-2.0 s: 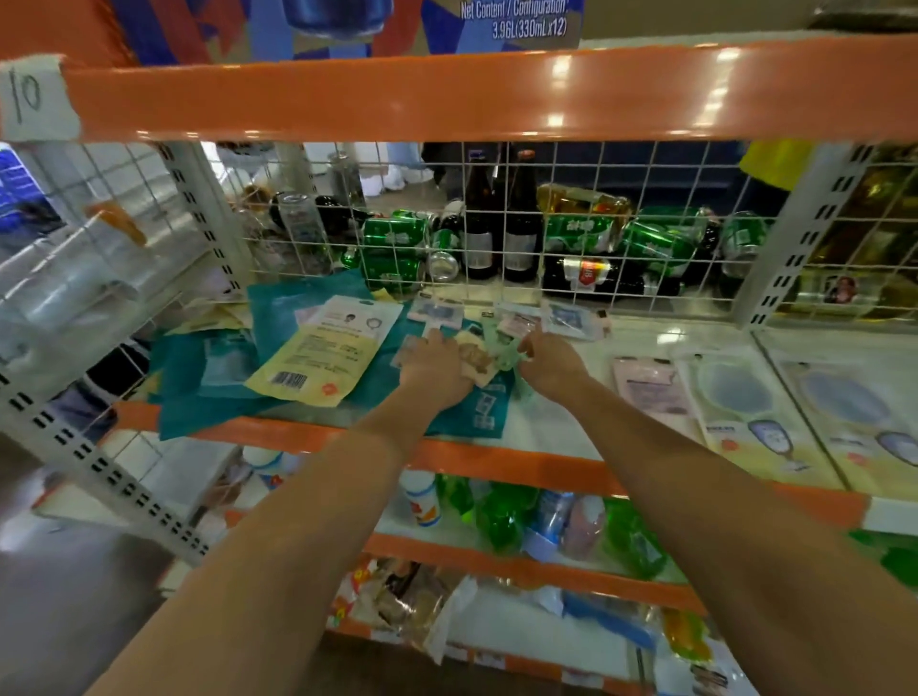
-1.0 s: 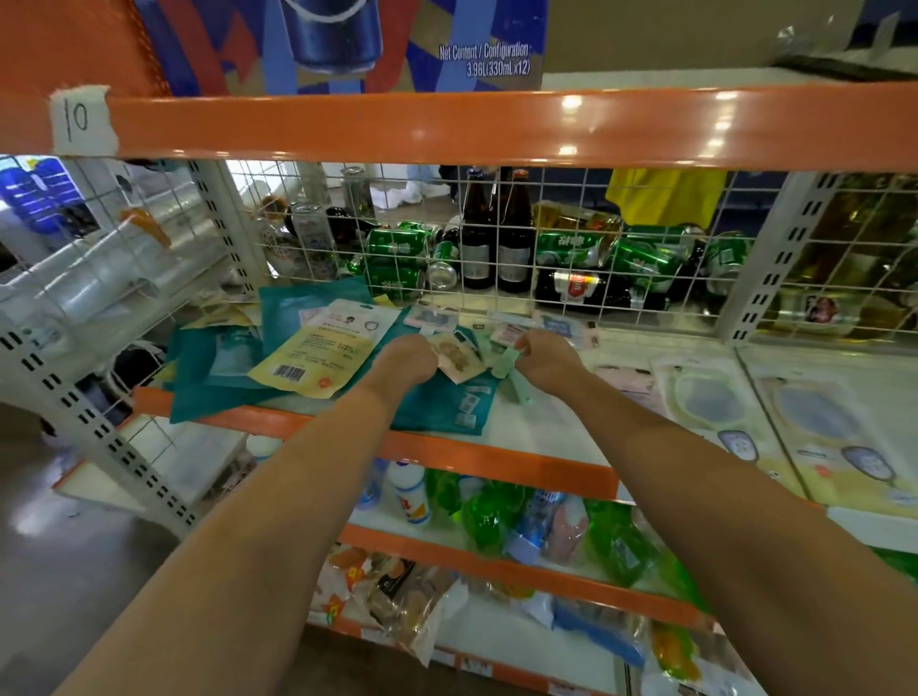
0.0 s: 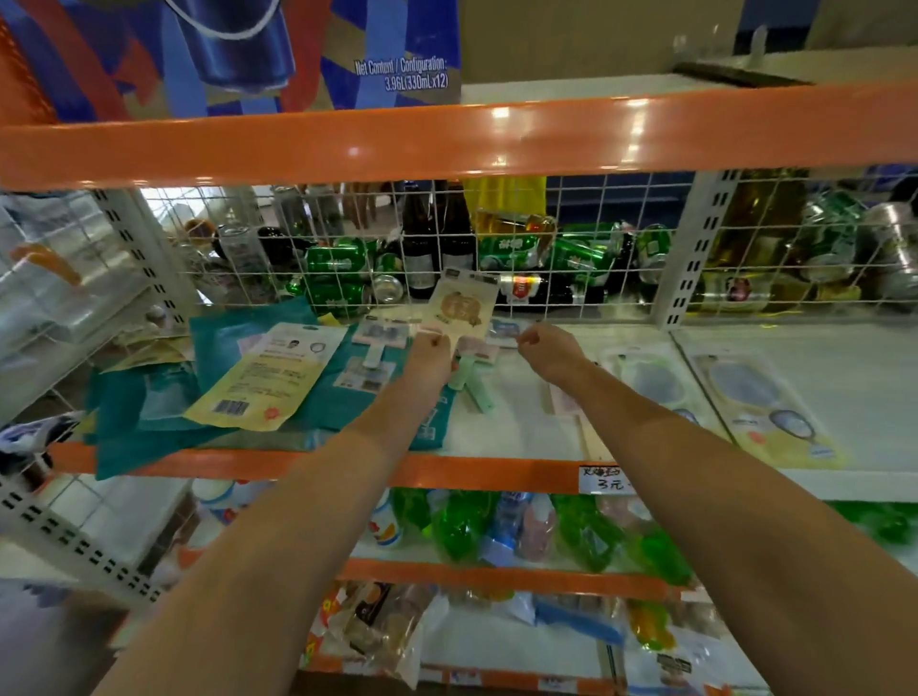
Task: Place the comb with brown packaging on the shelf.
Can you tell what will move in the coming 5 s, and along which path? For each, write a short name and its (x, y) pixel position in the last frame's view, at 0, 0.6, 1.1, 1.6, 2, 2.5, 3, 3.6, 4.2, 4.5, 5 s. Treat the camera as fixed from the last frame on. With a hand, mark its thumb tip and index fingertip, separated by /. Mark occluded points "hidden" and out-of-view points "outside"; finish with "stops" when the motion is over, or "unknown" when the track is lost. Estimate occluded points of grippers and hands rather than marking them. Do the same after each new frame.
comb in brown packaging: (459, 309) (524, 311) (546, 322) (587, 338) (580, 376) (580, 382) (561, 378) (521, 384) (515, 388) (511, 390) (515, 383)
left hand: (441, 339)/(449, 340) (499, 345)/(507, 341) (520, 355)/(528, 357) (513, 350)/(515, 355) (513, 370)/(510, 372) (513, 376)/(507, 374) (508, 370)/(503, 370) (474, 362)/(472, 356) (469, 359)/(469, 353) (472, 362)/(470, 360) (482, 361)/(476, 360)
right hand: (525, 339)/(521, 341) (547, 322)/(540, 328) (570, 332)/(568, 323) (614, 346)/(609, 338) (609, 381)/(600, 377) (613, 387)/(604, 386) (590, 384)/(582, 374) (549, 384)/(548, 380) (547, 392)/(553, 386) (545, 391)/(545, 383) (502, 391)/(515, 379)

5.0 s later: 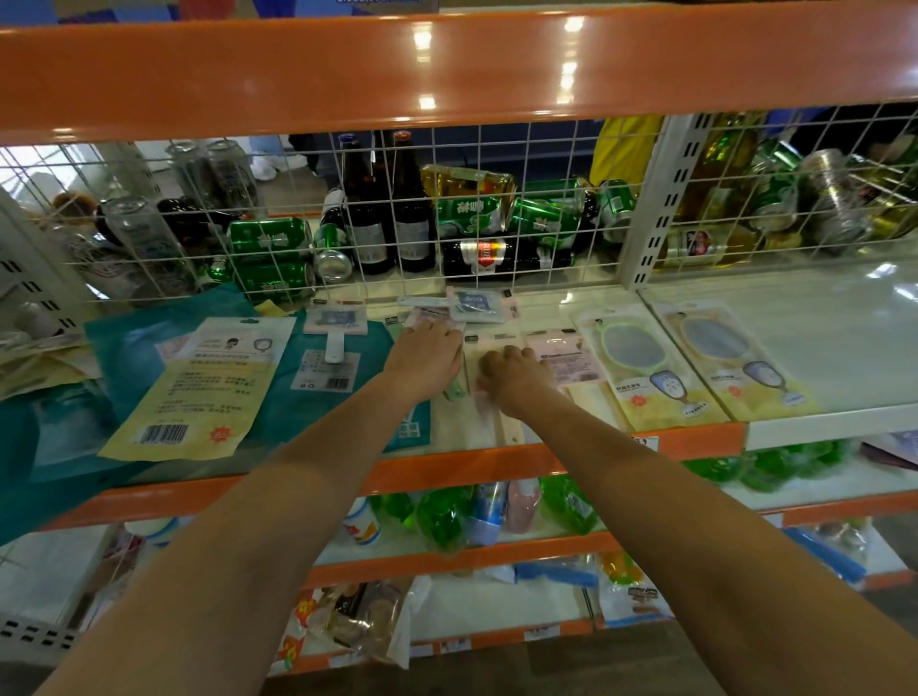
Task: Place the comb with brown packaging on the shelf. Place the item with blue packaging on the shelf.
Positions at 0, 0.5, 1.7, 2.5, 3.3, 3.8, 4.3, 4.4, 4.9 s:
teal pouch with white barcode label: (324, 375) (324, 375) (324, 375) (338, 384) (325, 386) (342, 348) (489, 335) (512, 336) (660, 333)
left hand: (460, 343)/(451, 341) (458, 347)/(452, 340) (331, 340)/(323, 315) (311, 347)/(302, 329) (305, 348)/(298, 335) (303, 327)/(297, 315) (387, 316)/(378, 311) (410, 323)/(401, 321) (546, 315)/(534, 314)
right hand: (483, 373)/(493, 357) (484, 374)/(493, 362) (403, 348)/(407, 346) (377, 363)/(382, 366) (345, 370)/(348, 378) (384, 314)/(392, 313) (533, 313)/(532, 306) (559, 316)/(561, 312) (711, 319)/(706, 314)

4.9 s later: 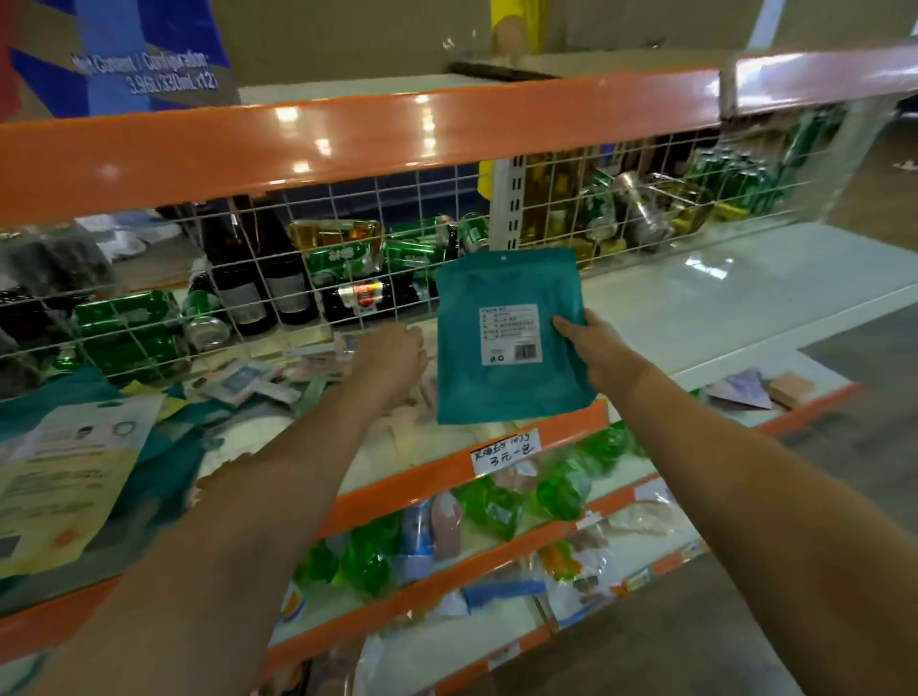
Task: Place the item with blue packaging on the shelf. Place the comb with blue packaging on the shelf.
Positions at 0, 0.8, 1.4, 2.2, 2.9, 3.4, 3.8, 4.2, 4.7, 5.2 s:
teal pouch with white barcode label: (511, 337) (701, 316) (731, 281) (701, 285) (639, 320) (641, 328) (641, 331) (636, 324) stops
left hand: (420, 340)/(412, 342) (632, 309)/(618, 309) (679, 263)/(661, 270) (693, 274)/(684, 278) (635, 301)/(618, 304) (629, 312)/(609, 321) (625, 328)/(608, 324) (622, 329)/(604, 324) (635, 312)/(617, 312) (606, 306)/(580, 305)
right hand: (552, 318)/(551, 315) (756, 300)/(747, 300) (788, 263)/(775, 266) (763, 255)/(747, 265) (728, 277)/(718, 285) (704, 276)/(693, 283) (702, 281)/(693, 288) (706, 286)/(698, 293) (699, 281)/(689, 286) (637, 290)/(618, 282)

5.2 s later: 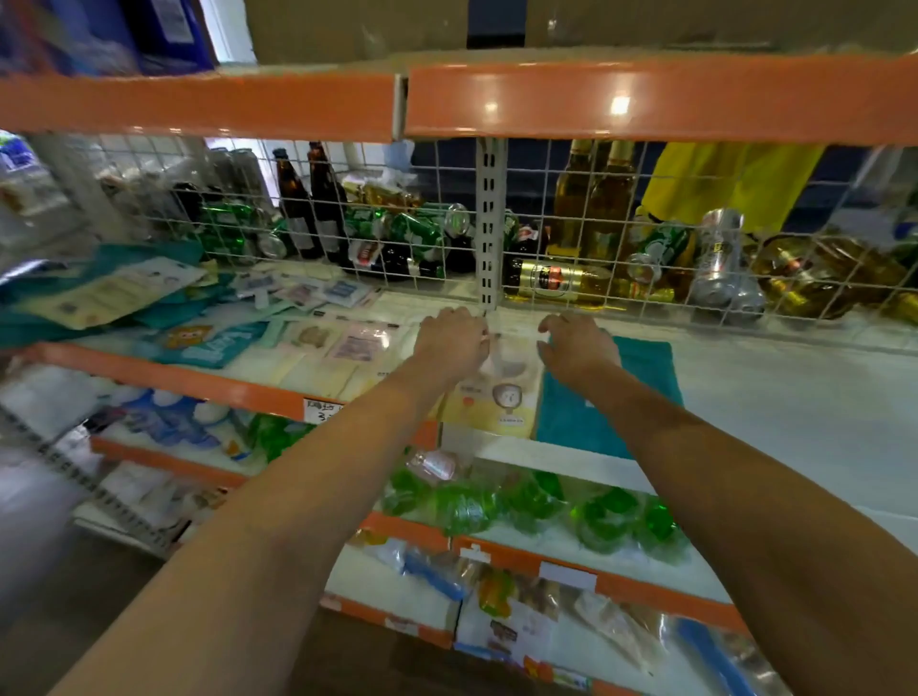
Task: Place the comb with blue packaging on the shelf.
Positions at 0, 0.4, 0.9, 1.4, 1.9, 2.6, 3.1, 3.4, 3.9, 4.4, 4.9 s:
comb in blue packaging: (255, 284) (255, 284) (255, 284) (255, 284) (255, 284) (255, 284) (250, 283) (240, 275) (249, 256) (311, 270) (343, 309)
left hand: (485, 334)/(478, 325) (355, 330)/(352, 321) (235, 331)/(235, 326) (222, 297)/(222, 289) (231, 289)/(237, 287) (218, 290)/(226, 284) (213, 286)/(221, 278) (208, 278)/(214, 271) (233, 282)/(242, 274) (284, 293)/(293, 285) (305, 318)/(308, 311)
right hand: (543, 334)/(543, 320) (404, 325)/(410, 311) (282, 326)/(292, 314) (270, 296)/(278, 287) (262, 289)/(272, 282) (256, 300)/(275, 288) (248, 286)/(265, 289) (239, 281)/(256, 284) (252, 279)/(274, 277) (319, 301)/(338, 298) (351, 338)/(369, 333)

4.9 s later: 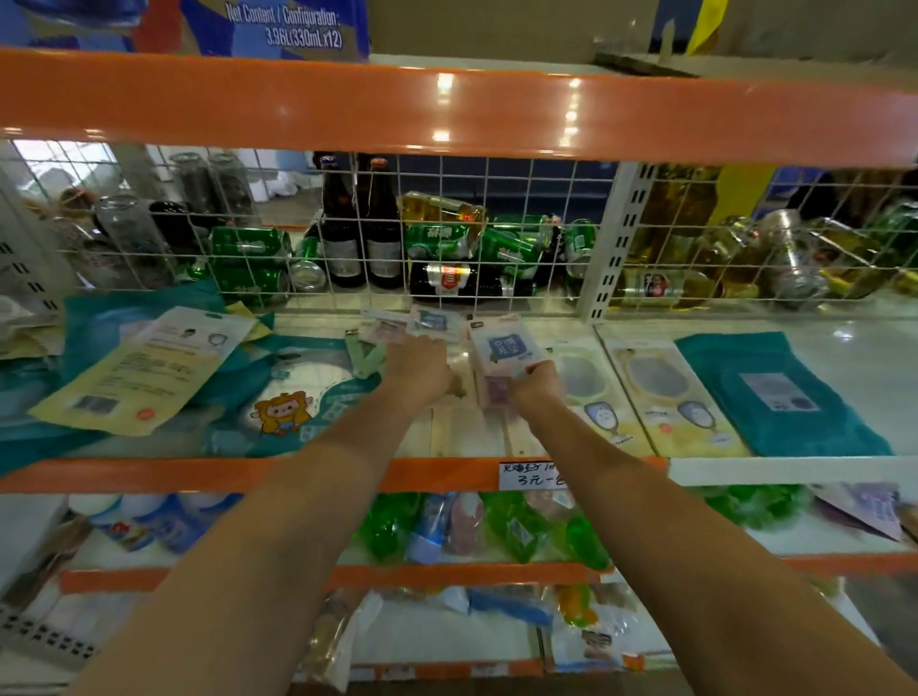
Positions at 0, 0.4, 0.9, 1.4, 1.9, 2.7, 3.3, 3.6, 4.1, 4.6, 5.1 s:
comb in blue packaging: (506, 347) (501, 367) (502, 379) (501, 379) (507, 374) stops
comb in green packaging: (384, 330) (384, 330) (384, 330) (384, 330) (384, 330) (384, 330) (384, 330) (394, 336) (385, 344) (376, 315) (428, 283)
left hand: (445, 364)/(434, 354) (451, 368)/(438, 359) (451, 370)/(436, 359) (445, 370)/(436, 362) (448, 334)/(446, 317) (371, 334)/(365, 317) (387, 345)/(369, 330) (377, 346)/(361, 335) (364, 348)/(342, 344) (359, 323)/(340, 303) (400, 305)/(401, 317)
right hand: (514, 379)/(523, 369) (502, 400)/(515, 396) (490, 406)/(537, 401) (486, 402)/(535, 394) (481, 335)/(492, 313) (416, 338)/(417, 317) (429, 344)/(430, 318) (446, 340)/(443, 319) (437, 341)/(435, 319) (450, 333)/(449, 312) (486, 336)/(492, 310)

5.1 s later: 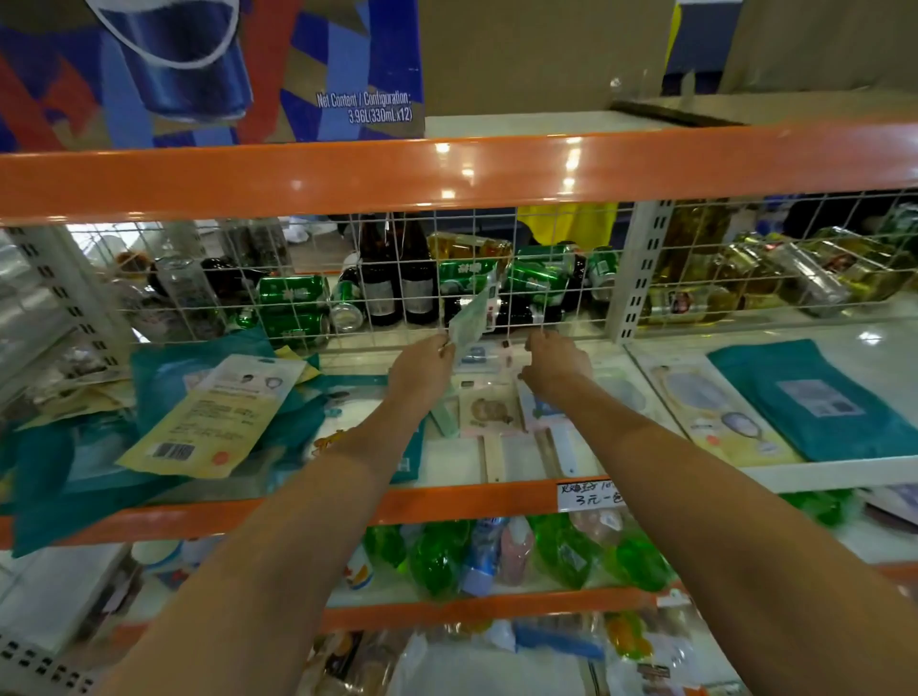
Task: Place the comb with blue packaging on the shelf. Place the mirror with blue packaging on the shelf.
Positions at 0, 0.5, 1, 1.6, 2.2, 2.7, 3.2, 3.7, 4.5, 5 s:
comb in green packaging: (472, 316) (499, 338) (542, 344) (537, 348) (505, 385) (490, 399) (485, 403) stops
teal cartoon mirror pouch: (351, 426) (351, 426) (351, 426) (351, 426) (351, 426) (351, 426) (351, 426) (351, 426) (351, 426) (336, 438)
left hand: (449, 339)/(448, 349) (478, 359)/(479, 356) (521, 368)/(513, 365) (515, 378)/(515, 385) (462, 387)/(458, 389) (446, 379)/(443, 382) (438, 382)/(436, 385) (417, 374)/(413, 375) (353, 397)/(351, 397) (338, 415)/(338, 408)
right hand: (530, 362)/(533, 337) (570, 381)/(572, 359) (566, 355)/(570, 377) (552, 356)/(543, 351) (527, 379)/(525, 388) (520, 389)/(519, 402) (518, 393)/(520, 393) (489, 375)/(489, 366) (408, 424)/(418, 418) (376, 417)/(374, 422)

